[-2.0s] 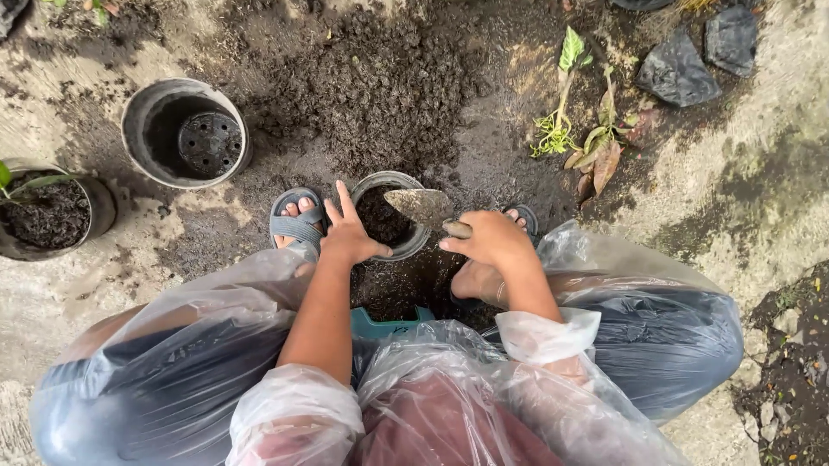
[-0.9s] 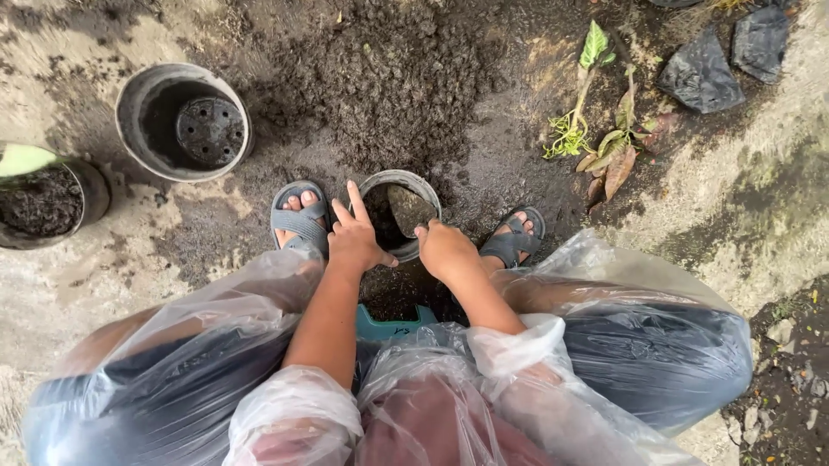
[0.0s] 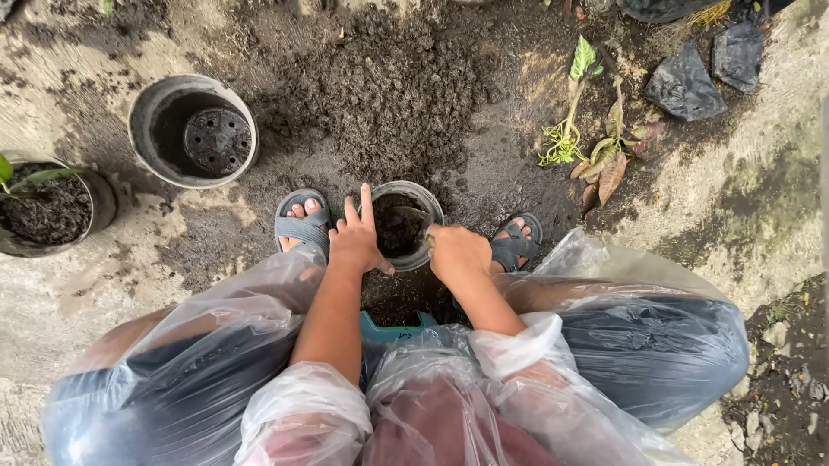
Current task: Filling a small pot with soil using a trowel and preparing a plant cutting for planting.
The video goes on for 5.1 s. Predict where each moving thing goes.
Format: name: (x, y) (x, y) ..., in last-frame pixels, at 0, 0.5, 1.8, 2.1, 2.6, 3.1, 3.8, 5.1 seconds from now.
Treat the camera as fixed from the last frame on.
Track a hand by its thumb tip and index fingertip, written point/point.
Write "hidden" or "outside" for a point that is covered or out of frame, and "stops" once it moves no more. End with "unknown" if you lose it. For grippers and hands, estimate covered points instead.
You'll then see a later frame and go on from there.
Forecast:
metal trowel with wooden handle: (420, 217) (420, 222) (422, 227) (422, 226) (422, 222) (425, 220) (419, 240) (409, 241)

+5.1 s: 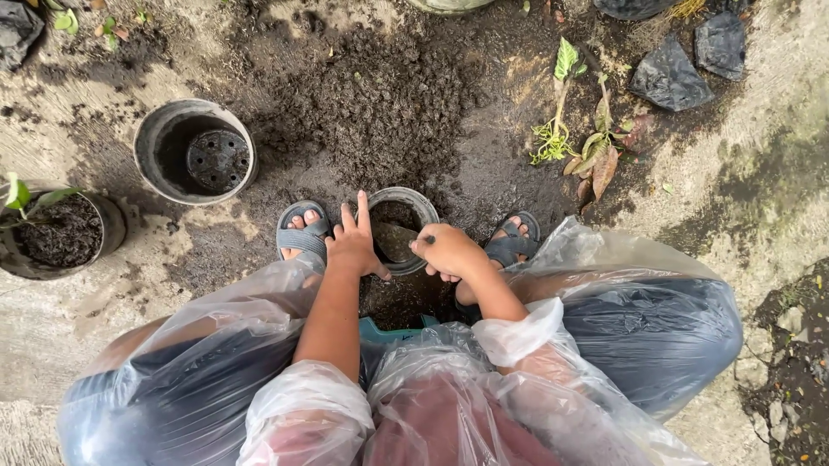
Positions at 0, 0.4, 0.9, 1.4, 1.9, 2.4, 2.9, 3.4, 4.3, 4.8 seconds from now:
metal trowel with wooden handle: (405, 246) (414, 234) (432, 211) (417, 209) (407, 224) (417, 235) stops
plant cutting with reddish-brown leaves: (601, 142) (601, 142) (601, 142) (601, 142) (601, 142) (601, 142) (601, 142) (601, 142) (662, 56) outside
left hand: (386, 276)/(358, 193) (387, 277)/(358, 195) (367, 223)/(338, 194) (362, 229)/(342, 207) (376, 224)/(356, 206) (379, 197)/(361, 157) (557, 99)/(578, 45) (587, 64)/(592, 16) (588, 72)/(577, 50) (560, 37)/(555, 41)
right hand: (421, 245)/(422, 248) (430, 236)/(431, 237) (461, 243)/(463, 229) (437, 240)/(444, 227) (431, 258)/(437, 248) (445, 235)/(454, 224) (591, 72)/(597, 12) (659, 94)/(647, 110) (670, 69)/(668, 65) (665, 13)/(644, 16)

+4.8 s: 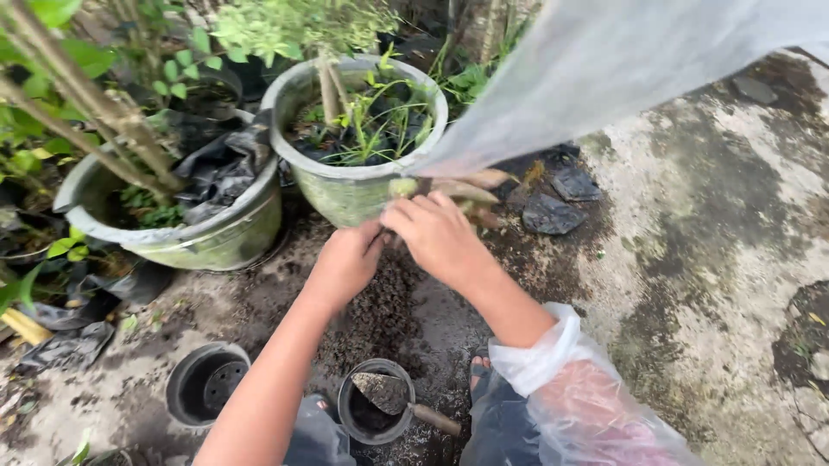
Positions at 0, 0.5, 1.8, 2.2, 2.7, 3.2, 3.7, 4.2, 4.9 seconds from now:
plant cutting with reddish-brown leaves: (447, 194) (335, 180) (381, 184) (367, 188) (366, 190) (383, 190) (383, 189) (396, 184) (328, 197)
left hand: (379, 237)/(385, 237) (363, 258)/(364, 247) (257, 190)/(280, 189) (332, 209)/(343, 222) (313, 205)/(318, 202) (324, 222)/(339, 258) (328, 218)/(341, 261) (282, 202)/(367, 202) (355, 218)/(365, 229)
right hand: (395, 221)/(390, 224) (372, 259)/(361, 248) (372, 239)/(370, 245) (367, 245)/(364, 252) (364, 245)/(361, 254) (375, 243)/(373, 248) (371, 244)/(372, 248) (382, 234)/(383, 240) (352, 251)/(341, 214)

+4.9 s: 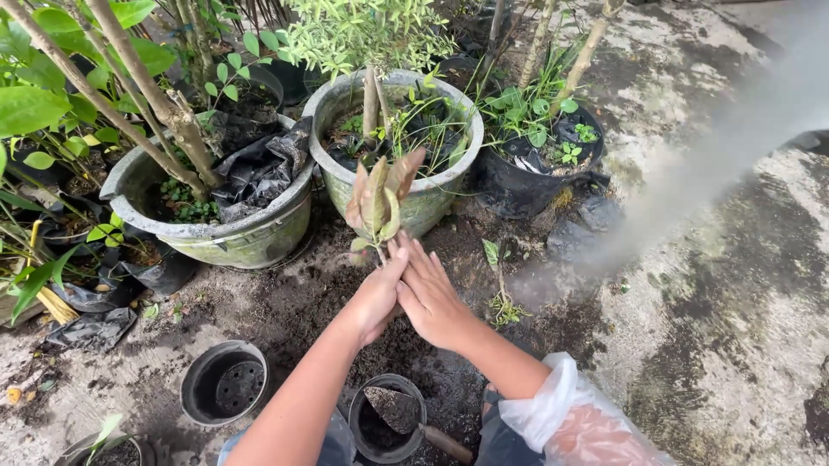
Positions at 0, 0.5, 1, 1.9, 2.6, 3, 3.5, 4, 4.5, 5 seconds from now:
plant cutting with reddish-brown leaves: (378, 220) (370, 234) (381, 224) (417, 224) (420, 232) (412, 239) (408, 236) (409, 244) (430, 225) (421, 219)
left hand: (406, 245)/(409, 255) (411, 243)/(406, 227) (436, 258)/(418, 243) (416, 283)/(398, 258) (421, 287)/(403, 277) (417, 290)/(399, 277) (428, 288)/(404, 286) (424, 309)/(383, 312) (424, 265)/(403, 220) (432, 286)/(416, 231)
right hand: (401, 278)/(391, 239) (380, 299)/(395, 246) (386, 293)/(400, 244) (405, 307)/(413, 253) (422, 297)/(421, 262) (425, 299)/(420, 266) (398, 319)/(417, 259) (419, 286)/(407, 262) (436, 266)/(421, 242) (430, 272)/(415, 267)

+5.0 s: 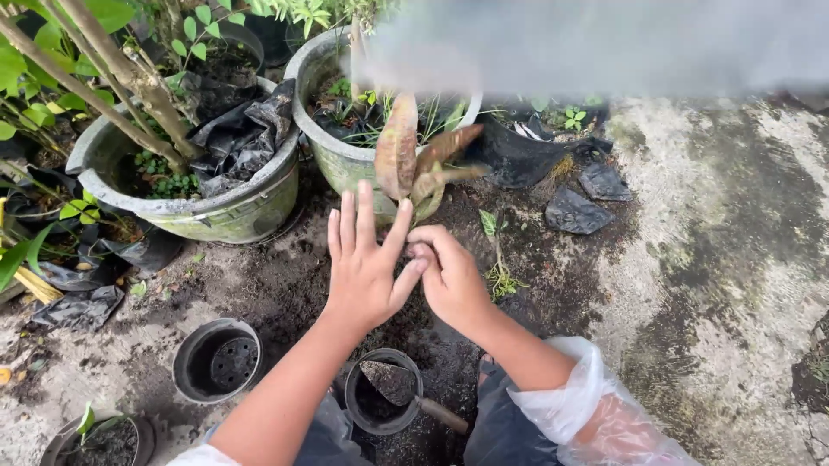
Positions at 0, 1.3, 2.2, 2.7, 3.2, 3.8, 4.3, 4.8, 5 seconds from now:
plant cutting with reddish-brown leaves: (412, 189) (419, 204) (425, 207) (418, 209) (378, 190) (414, 190) (503, 202) (473, 212) (433, 237)
left hand: (425, 260)/(408, 202) (394, 242)/(402, 262) (395, 238)/(410, 256) (379, 233)/(385, 241) (374, 232)/(373, 224) (399, 248)/(398, 228) (389, 260)/(388, 241) (388, 254)/(390, 246) (377, 256)/(378, 248)
right hand: (423, 246)/(407, 240) (403, 259)/(424, 238) (407, 243)/(400, 230) (411, 240)/(398, 233) (391, 270)/(390, 243) (404, 252)/(401, 254) (455, 206)/(443, 209) (437, 214)/(429, 237) (414, 251)/(417, 243)

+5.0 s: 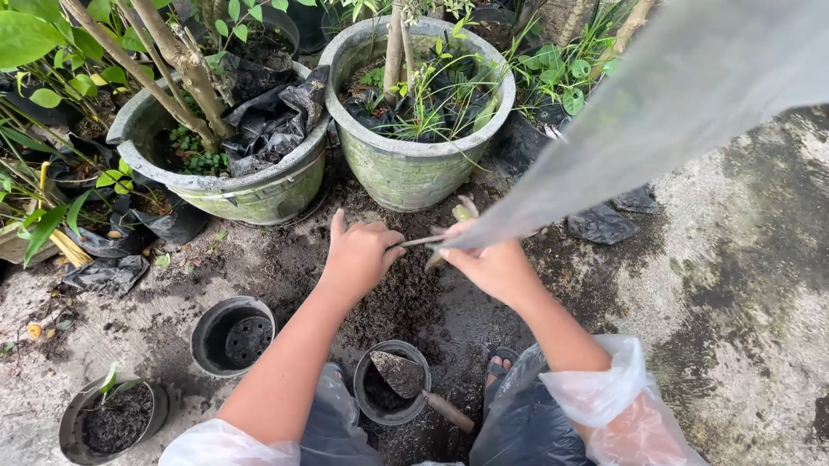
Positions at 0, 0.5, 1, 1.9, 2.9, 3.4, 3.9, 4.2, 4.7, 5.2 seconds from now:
plant cutting with reddish-brown leaves: (456, 236) (440, 306) (442, 179) (466, 213) (467, 248) (457, 239) (458, 242) (463, 237) (470, 232) (493, 221)
left hand: (398, 249)/(399, 242) (383, 248)/(385, 228) (385, 269)/(370, 251) (403, 211)/(405, 205) (417, 256)/(397, 242) (407, 294)/(397, 276) (404, 293)/(394, 276) (402, 293)/(392, 276) (396, 260)/(390, 245) (427, 229)/(428, 218)
right hand: (436, 247)/(440, 240) (418, 259)/(410, 276) (437, 170)/(432, 178) (432, 220)/(422, 218) (451, 219)/(442, 223) (458, 196)/(453, 196) (468, 201)/(459, 209) (473, 190)/(464, 195) (472, 177)/(466, 184) (464, 235)/(457, 227)

